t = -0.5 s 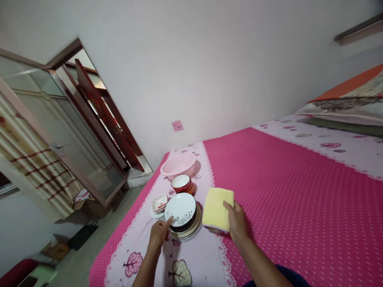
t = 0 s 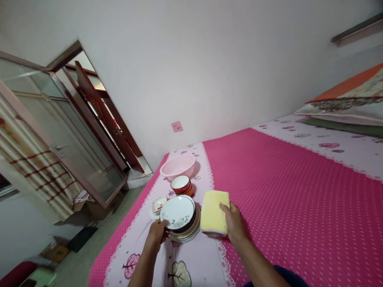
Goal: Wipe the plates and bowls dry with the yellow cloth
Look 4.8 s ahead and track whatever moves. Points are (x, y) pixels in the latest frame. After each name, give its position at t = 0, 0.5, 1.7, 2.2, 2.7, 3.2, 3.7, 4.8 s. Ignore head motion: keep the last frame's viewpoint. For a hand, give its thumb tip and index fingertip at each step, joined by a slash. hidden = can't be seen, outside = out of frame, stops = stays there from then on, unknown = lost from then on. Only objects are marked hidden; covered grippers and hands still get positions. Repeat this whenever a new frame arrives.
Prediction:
yellow cloth: (214, 212) (216, 211) (241, 197) (191, 200) (191, 200) (219, 192) (201, 197) (198, 193)
white floral plate with dark rim: (177, 212) (180, 204) (216, 211) (202, 200) (207, 199) (198, 197) (210, 199) (210, 198)
left hand: (169, 215)/(170, 220) (172, 214)/(170, 205) (201, 203)/(206, 199) (187, 198)/(194, 191) (194, 203)/(192, 193) (181, 197)/(189, 188) (189, 199)/(194, 190) (191, 199)/(202, 195)
right hand: (219, 203)/(219, 201) (221, 203)/(222, 200) (239, 188)/(244, 187) (205, 207)/(193, 198) (203, 211)/(188, 199) (219, 201)/(209, 194) (199, 204)/(191, 198) (199, 202)/(187, 191)

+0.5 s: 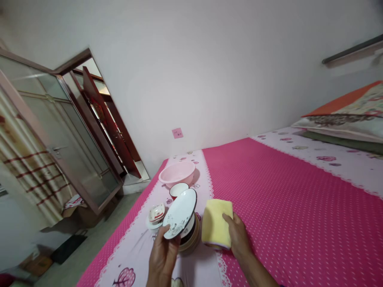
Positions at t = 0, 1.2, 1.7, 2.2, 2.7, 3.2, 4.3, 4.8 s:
yellow cloth: (217, 222) (242, 208) (191, 210) (192, 210) (220, 202) (202, 206) (199, 202) (199, 203)
white floral plate with dark rim: (180, 214) (216, 222) (202, 210) (207, 209) (199, 206) (211, 209) (211, 208) (194, 206)
left hand: (171, 224)/(169, 214) (201, 212)/(206, 209) (187, 207)/(194, 200) (194, 213)/(193, 202) (181, 206)/(189, 197) (189, 208)/(195, 199) (191, 208)/(203, 204) (178, 208)/(184, 198)
right hand: (222, 214)/(223, 211) (241, 199)/(246, 197) (206, 218)/(194, 208) (203, 221)/(188, 208) (220, 212)/(209, 204) (200, 214)/(191, 207) (199, 211)/(188, 200) unknown

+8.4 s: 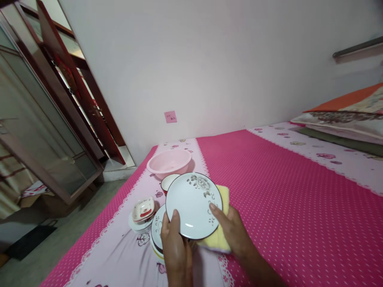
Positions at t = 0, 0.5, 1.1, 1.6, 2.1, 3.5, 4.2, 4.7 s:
yellow cloth: (219, 222) (231, 209) (223, 251) (252, 241) (245, 220) (227, 217) (262, 191) (225, 219)
white floral plate with dark rim: (194, 205) (204, 230) (198, 210) (215, 225) (211, 217) (193, 208) (222, 222) (205, 234)
left hand: (176, 208)/(171, 200) (180, 206)/(180, 201) (179, 206)/(178, 199) (192, 211)/(195, 204) (190, 212)/(186, 199) (173, 207)/(173, 198) (207, 212)/(206, 206) (227, 241)/(216, 221)
right hand: (210, 203)/(205, 202) (216, 207)/(205, 202) (213, 212)/(203, 208) (228, 205)/(223, 201) (231, 188)/(222, 194) (221, 230)/(204, 226) (264, 183)/(262, 171) (227, 230)/(225, 213)

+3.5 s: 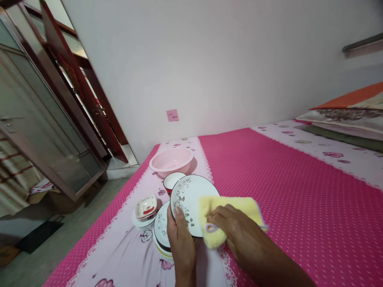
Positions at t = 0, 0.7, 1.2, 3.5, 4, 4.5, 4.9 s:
yellow cloth: (230, 215) (267, 189) (228, 217) (229, 238) (244, 207) (257, 192) (269, 180)
white floral plate with dark rim: (195, 206) (225, 220) (207, 232) hidden (223, 224) (226, 213) (228, 216)
left hand: (176, 204)/(175, 196) (210, 210)/(208, 204) (230, 239)/(218, 219) unknown
right hand: (224, 228)/(207, 224) (269, 181)/(267, 169) (231, 228)/(229, 211) (216, 227)/(212, 219) (236, 192)/(238, 187) (253, 179)/(251, 180) (269, 181)/(271, 179)

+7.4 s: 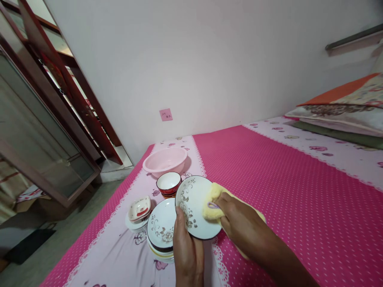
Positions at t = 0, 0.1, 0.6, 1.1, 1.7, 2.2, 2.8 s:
yellow cloth: (223, 207) (216, 222) (264, 193) (243, 198) (242, 207) (229, 202) (224, 205)
white floral plate with dark rim: (199, 207) (196, 207) (205, 215) (216, 230) (220, 235) (199, 213) (192, 200)
left hand: (180, 205)/(183, 193) (176, 206)/(181, 194) (184, 205)/(184, 198) (193, 210)/(195, 205) (195, 210)/(200, 208) (177, 205)/(178, 199) (176, 205)/(172, 196)
right hand: (225, 215)/(212, 211) (222, 228)/(206, 221) (271, 175)/(267, 169) (247, 190)/(240, 186) (223, 201)/(224, 192) (216, 192)/(213, 188) (212, 193)/(210, 191)

